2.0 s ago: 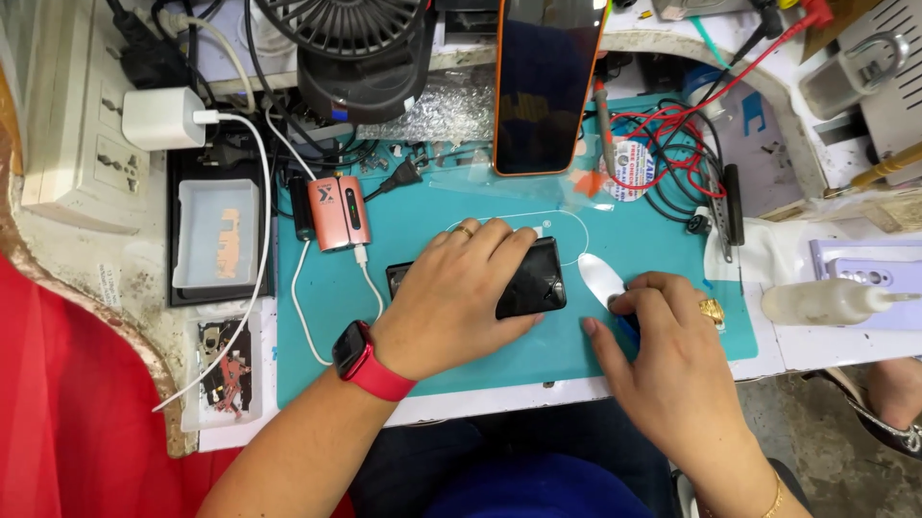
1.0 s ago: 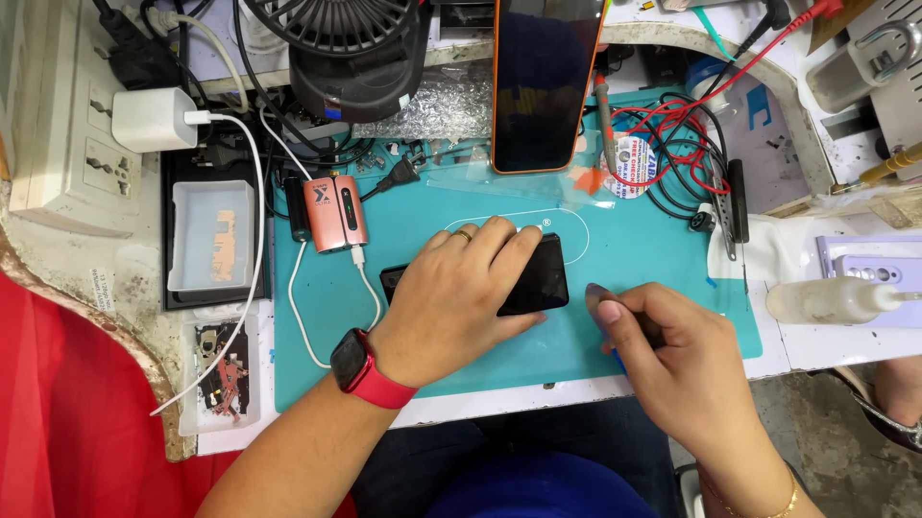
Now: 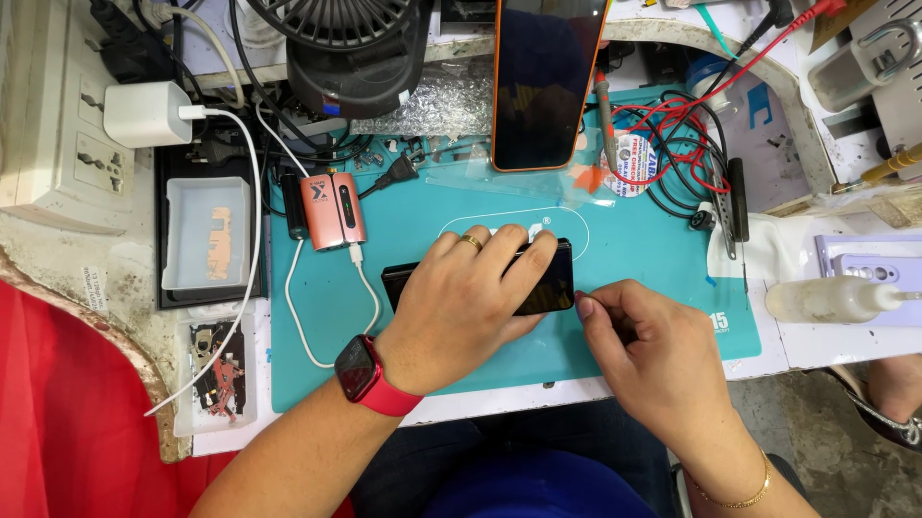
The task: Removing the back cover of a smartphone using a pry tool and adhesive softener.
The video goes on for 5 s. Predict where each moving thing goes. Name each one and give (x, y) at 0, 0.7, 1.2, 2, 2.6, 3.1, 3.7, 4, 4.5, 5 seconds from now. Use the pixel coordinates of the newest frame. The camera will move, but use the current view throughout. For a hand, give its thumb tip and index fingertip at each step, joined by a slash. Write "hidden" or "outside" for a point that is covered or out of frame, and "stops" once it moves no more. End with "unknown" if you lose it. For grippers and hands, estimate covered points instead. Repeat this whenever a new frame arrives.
black smartphone: (480, 282) (479, 283) (479, 286) (478, 286) (499, 257) (485, 254) (487, 256) (484, 254) (485, 257) (483, 263)
metal pry tool with blue-black handle: (611, 317) (610, 319) (601, 320) (611, 311) (617, 322) (590, 294) (577, 285) (574, 284) (574, 288) (568, 290)
left hand: (548, 313)/(541, 237) (550, 316)/(542, 239) (539, 319)/(538, 243) (533, 313)/(538, 248) (557, 290)/(502, 175) (535, 269)/(467, 180) (529, 267)/(464, 188) (525, 267)/(460, 189) (528, 265)/(461, 195) (528, 268)/(453, 208)
right hand: (587, 306)/(586, 313) (587, 307)/(588, 313) (584, 309)/(593, 319) (581, 303)/(586, 325) (614, 290)/(606, 302) (562, 265)/(560, 280) (551, 256)/(553, 271) (548, 257)/(550, 271) (546, 258)/(544, 275) (545, 262)/(540, 285)

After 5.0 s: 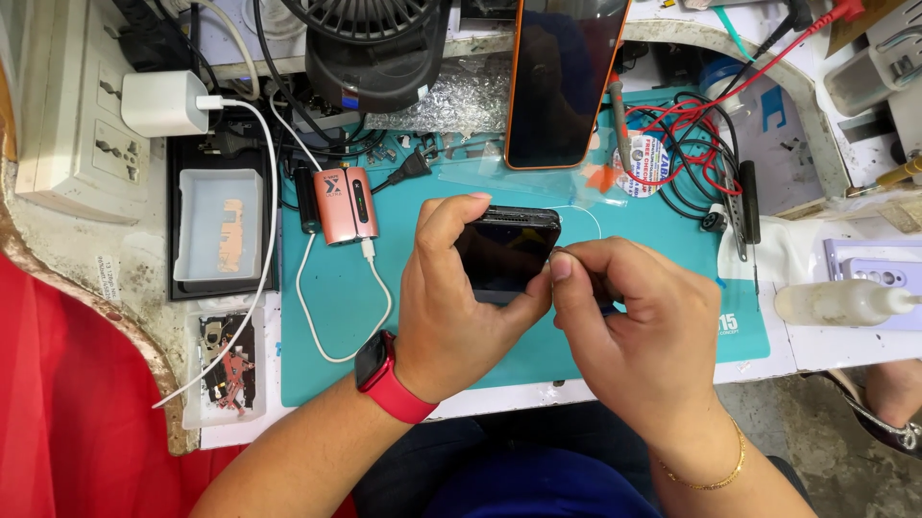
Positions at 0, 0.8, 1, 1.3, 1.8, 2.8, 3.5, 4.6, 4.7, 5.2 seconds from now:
black smartphone: (503, 258) (506, 259) (506, 258) (505, 258) (505, 257) (507, 286) (518, 283) (530, 317) (521, 309) (516, 303)
metal pry tool with blue-black handle: (594, 285) (599, 277) (602, 272) (593, 287) (589, 290) (652, 247) (659, 269) stops
needle-tip squeeze bottle: (836, 302) (836, 302) (836, 302) (836, 302) (836, 302) (836, 302) (836, 302) (781, 340) (745, 337) (723, 298)
left hand: (547, 264)/(476, 202) (537, 261)/(481, 203) (537, 263)/(480, 202) (548, 258)/(481, 201) (548, 258)/(478, 202) (552, 292)/(504, 183) (556, 318)/(521, 200) (557, 322)/(605, 278) (548, 322)/(598, 272) (544, 339)/(583, 262)
right hand: (565, 258)/(559, 281) (570, 247)/(568, 271) (573, 242)/(572, 264) (562, 260)/(562, 278) (559, 264)/(559, 276) (640, 232)/(628, 212) (821, 305)/(913, 323) (741, 350)/(796, 311) (717, 349)/(751, 306) (726, 309)/(717, 271)

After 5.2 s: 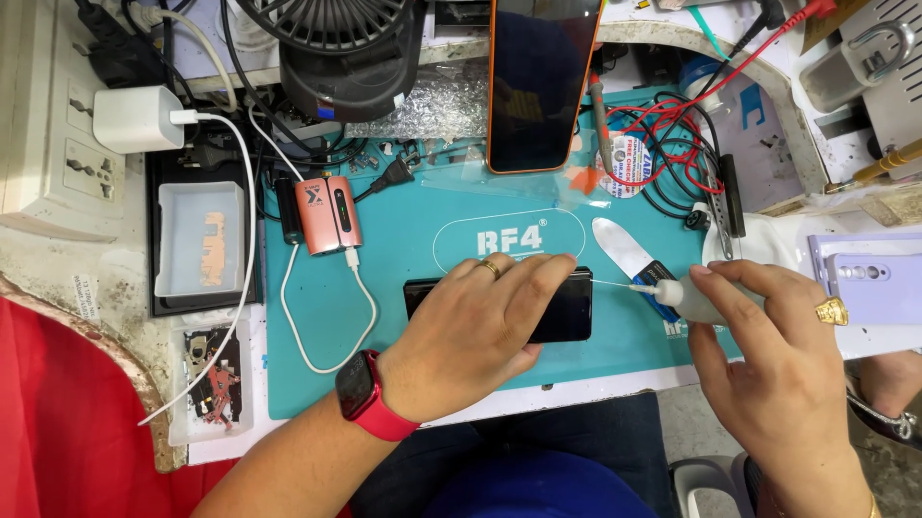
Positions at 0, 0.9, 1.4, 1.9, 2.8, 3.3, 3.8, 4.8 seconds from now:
black smartphone: (500, 308) (500, 309) (500, 280) (498, 293) stops
needle-tip squeeze bottle: (702, 299) (703, 293) (722, 350) (682, 378) (688, 371) (690, 370) (690, 370) (696, 378)
left hand: (530, 343)/(565, 265) (532, 345)/(564, 264) (530, 300)/(512, 203) (544, 324)/(527, 214) (537, 314)/(532, 217) (532, 301)/(543, 226) (530, 298)/(543, 225) (530, 298)/(536, 217)
right hand: (710, 308)/(698, 271) (718, 300)/(704, 264) (699, 364)/(733, 309) (649, 392)/(671, 334) (654, 377)/(678, 332) (660, 373)/(681, 327) (661, 375)/(681, 327) (667, 381)/(684, 338)

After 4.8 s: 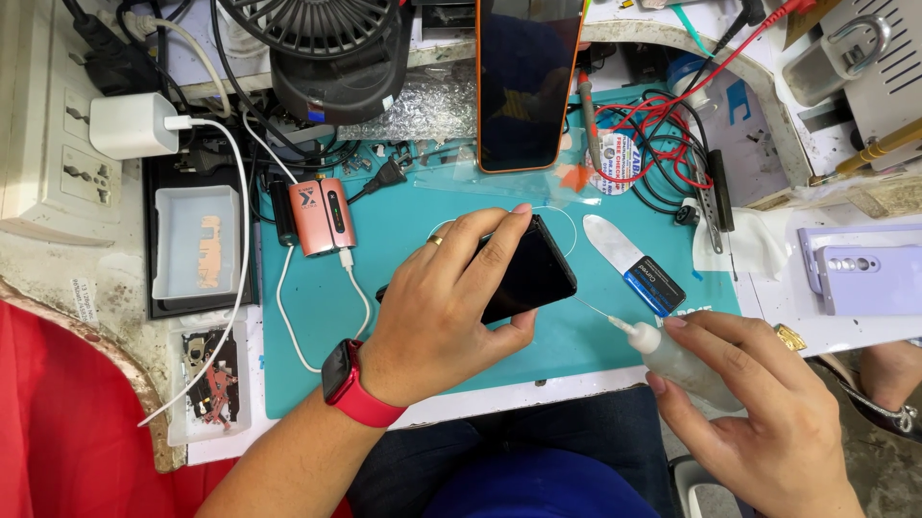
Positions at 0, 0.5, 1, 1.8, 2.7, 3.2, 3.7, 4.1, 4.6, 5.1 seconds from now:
black smartphone: (487, 282) (491, 282) (483, 274) (485, 273) (486, 272) (487, 269) (477, 265) (468, 281) (469, 286) (465, 290)
needle-tip squeeze bottle: (684, 366) (760, 337) (814, 293) stops
white wiping cloth: (740, 248) (740, 248) (740, 248) (740, 248) (752, 249) (716, 269) (671, 294) (521, 257) (562, 238) (527, 256)
left hand: (521, 290)/(523, 210) (522, 296)/(515, 206) (514, 297)/(498, 199) (516, 296)/(500, 198) (517, 295)/(498, 200) (517, 292)/(497, 197) (504, 296)/(495, 186) (504, 298)/(491, 199) (511, 306)/(502, 211) (508, 312)/(506, 222)
right hand: (657, 370)/(671, 327) (738, 351)/(787, 308) (797, 298)/(881, 297) (868, 254)/(847, 253) (817, 276)/(781, 249) (871, 302)/(915, 276) (704, 276)/(716, 264) (524, 271)/(523, 259) (592, 247)/(591, 227) (544, 273)/(528, 269)

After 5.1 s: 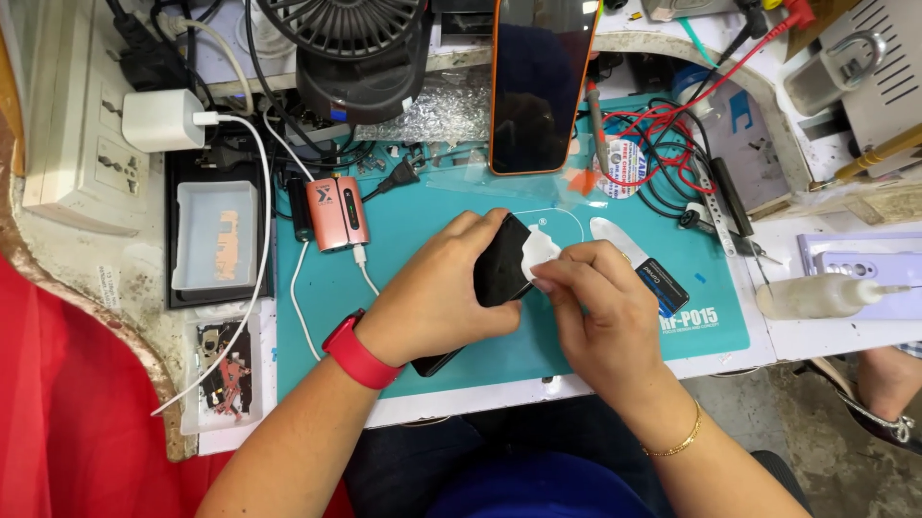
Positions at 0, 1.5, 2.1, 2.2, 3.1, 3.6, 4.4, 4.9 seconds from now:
black smartphone: (475, 288) (493, 284) (494, 299) (496, 303) (494, 301) (495, 302) (496, 277) (485, 272)
needle-tip squeeze bottle: (814, 296) (814, 296) (726, 350) (675, 394) (644, 427) (645, 426) (827, 299) (808, 292)
white wiping cloth: (539, 253) (654, 224) stops
left hand: (518, 310)/(516, 223) (522, 312)/(524, 218) (535, 335)/(549, 240) (534, 339)/(553, 245) (537, 335)/(560, 250) (536, 333)/(561, 250) (530, 303)/(527, 212) (525, 293)/(520, 210)
right hand: (553, 272)/(538, 269) (802, 334)/(876, 328) (713, 370)/(748, 309) (665, 406)/(676, 356) (630, 424)/(614, 384) (632, 421)/(614, 384) (832, 300)/(906, 293) (646, 302)/(665, 270)

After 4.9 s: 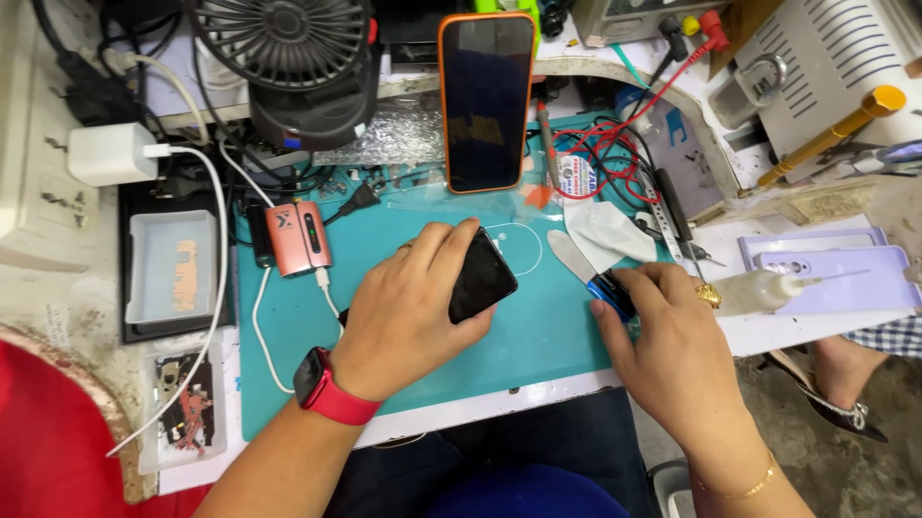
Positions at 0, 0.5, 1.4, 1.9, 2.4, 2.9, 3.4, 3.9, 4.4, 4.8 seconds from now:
metal pry tool with blue-black handle: (592, 276) (600, 295) (562, 366) (567, 347) (558, 333) (559, 326) (560, 330) (563, 326) stops
left hand: (484, 306)/(473, 227) (487, 303)/(477, 227) (487, 325)/(513, 255) (485, 324)/(513, 251) (485, 321)/(514, 251) (486, 322)/(515, 252) (474, 299)/(509, 252) (477, 304)/(509, 252) (480, 315)/(511, 252) (481, 316)/(512, 252)
right hand: (600, 308)/(616, 276) (605, 317)/(607, 289) (552, 326)/(543, 322) (556, 327)/(546, 322) (551, 314)/(546, 320) (545, 319)/(547, 328) (544, 319)/(550, 324) (542, 317)/(545, 325) (548, 318)/(553, 329) (545, 318)/(551, 329)

